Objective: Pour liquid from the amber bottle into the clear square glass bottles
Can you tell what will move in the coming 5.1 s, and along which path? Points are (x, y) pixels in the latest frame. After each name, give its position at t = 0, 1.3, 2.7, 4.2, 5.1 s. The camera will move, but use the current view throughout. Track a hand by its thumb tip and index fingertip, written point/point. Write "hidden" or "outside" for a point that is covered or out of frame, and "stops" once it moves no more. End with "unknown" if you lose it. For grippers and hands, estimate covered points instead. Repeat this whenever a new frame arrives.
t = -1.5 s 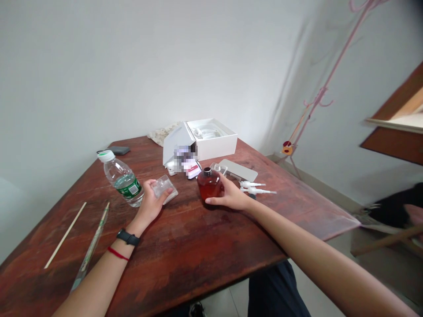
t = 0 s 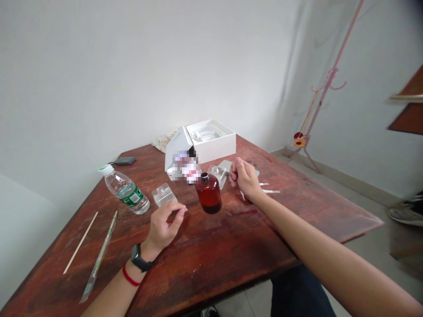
left hand: (181, 210)/(184, 212) (192, 215)/(193, 219) (187, 224)/(184, 230) stops
right hand: (237, 157)/(233, 171) (209, 197)/(208, 178) (210, 207)/(209, 185) stops

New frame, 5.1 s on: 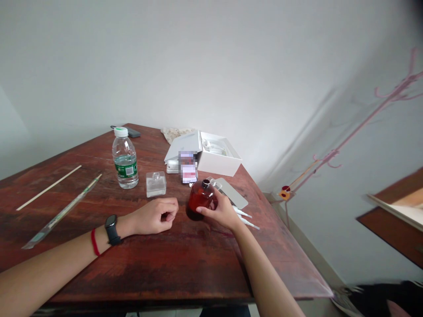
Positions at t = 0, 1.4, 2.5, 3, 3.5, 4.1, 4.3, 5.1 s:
amber bottle: (200, 200) (201, 199) (233, 185) (232, 185) (238, 183) (230, 185) (227, 186) (223, 184)
clear square glass bottle: (216, 186) (216, 186) (216, 186) (213, 189) (210, 191) (193, 203) (192, 202) (195, 200)
left hand: (167, 220)/(165, 223) (171, 265)/(190, 208) (201, 206)/(206, 188) unknown
right hand: (195, 210)/(201, 190) (195, 210)/(202, 189) (229, 185)/(236, 180) (226, 185)/(235, 181) (234, 182)/(240, 182) (226, 186)/(233, 178) (222, 188)/(228, 179) (216, 187)/(222, 175)

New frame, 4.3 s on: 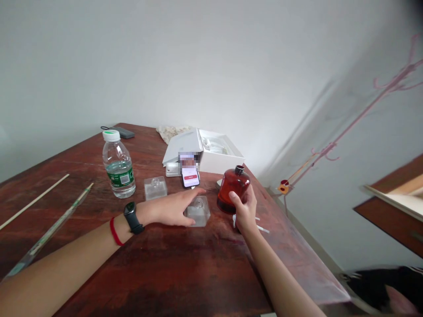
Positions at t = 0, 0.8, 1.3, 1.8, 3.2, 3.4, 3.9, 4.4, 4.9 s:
amber bottle: (233, 189) (230, 188) (227, 189) (224, 190) (222, 189) (222, 189) stops
left hand: (194, 224)/(207, 193) (194, 218)/(203, 191) (197, 218)/(204, 193) (201, 204)/(203, 193) (182, 187)/(190, 194) (182, 187)/(191, 190) (180, 198)/(181, 199) (175, 179)/(190, 167) (171, 176)/(185, 153)
right hand: (229, 192)/(234, 182) (223, 192)/(227, 178) (220, 192)/(227, 178) (216, 192)/(226, 181) (213, 194)/(224, 182) (213, 195)/(224, 183) (212, 196)/(223, 183) stops

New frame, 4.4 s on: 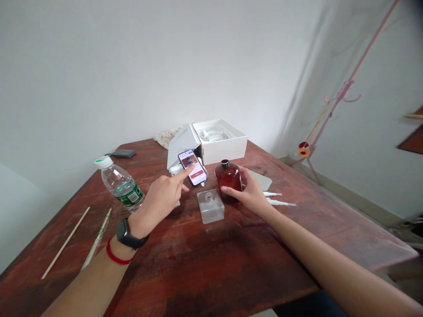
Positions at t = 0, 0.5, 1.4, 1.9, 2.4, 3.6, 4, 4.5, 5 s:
amber bottle: (228, 179) (227, 180) (239, 207) (236, 226) (223, 206) (233, 170) (234, 168) stops
clear square glass bottle: (211, 206) (211, 206) (211, 206) (211, 206) (211, 206) (198, 208) (197, 210) (197, 202) (195, 203)
left hand: (179, 183)/(191, 166) (174, 181)/(180, 154) (249, 242)/(220, 174) (271, 279)/(247, 207) (250, 238)/(225, 185) (198, 215)/(201, 186) (196, 215)/(200, 183) (197, 208)/(197, 182) (197, 210)/(196, 185)
right hand: (221, 188)/(229, 169) (221, 190)/(228, 168) (258, 211)/(220, 187) (270, 238)/(219, 213) (251, 241)/(214, 195) (245, 182)/(233, 172) (247, 175)/(237, 170) (247, 173)/(237, 171) (248, 169)/(237, 170)

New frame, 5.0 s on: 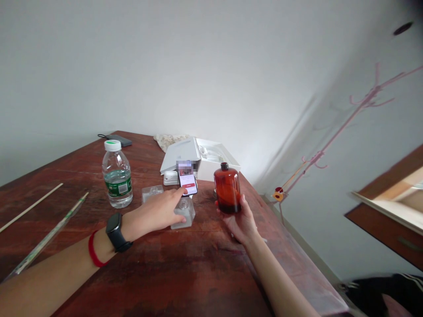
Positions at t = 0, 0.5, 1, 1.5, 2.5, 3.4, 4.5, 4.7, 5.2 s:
amber bottle: (227, 189) (226, 189) (228, 192) (229, 192) (217, 199) (217, 202) stops
left hand: (182, 219)/(188, 195) (182, 219)/(187, 195) (185, 219)/(189, 196) (184, 220)/(189, 194) (178, 175)/(184, 175) (193, 208)/(195, 189) (198, 208)/(197, 196) (198, 206)/(197, 198) (197, 204)/(197, 199)
right hand: (239, 196)/(229, 193) (239, 193)/(228, 189) (240, 192)/(228, 191) (239, 192)/(228, 191) (227, 195)/(220, 198) (226, 195)/(219, 197) (227, 196)/(224, 198) stops

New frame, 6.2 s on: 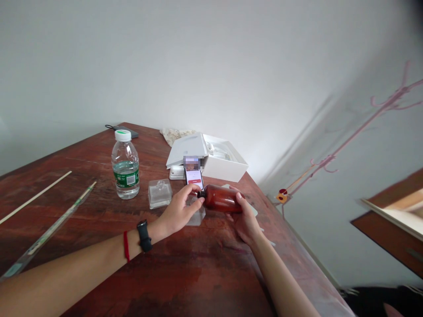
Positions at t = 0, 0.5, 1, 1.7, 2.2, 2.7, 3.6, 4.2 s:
left hand: (203, 199)/(203, 195) (203, 199)/(203, 195) (210, 211)/(204, 189) stops

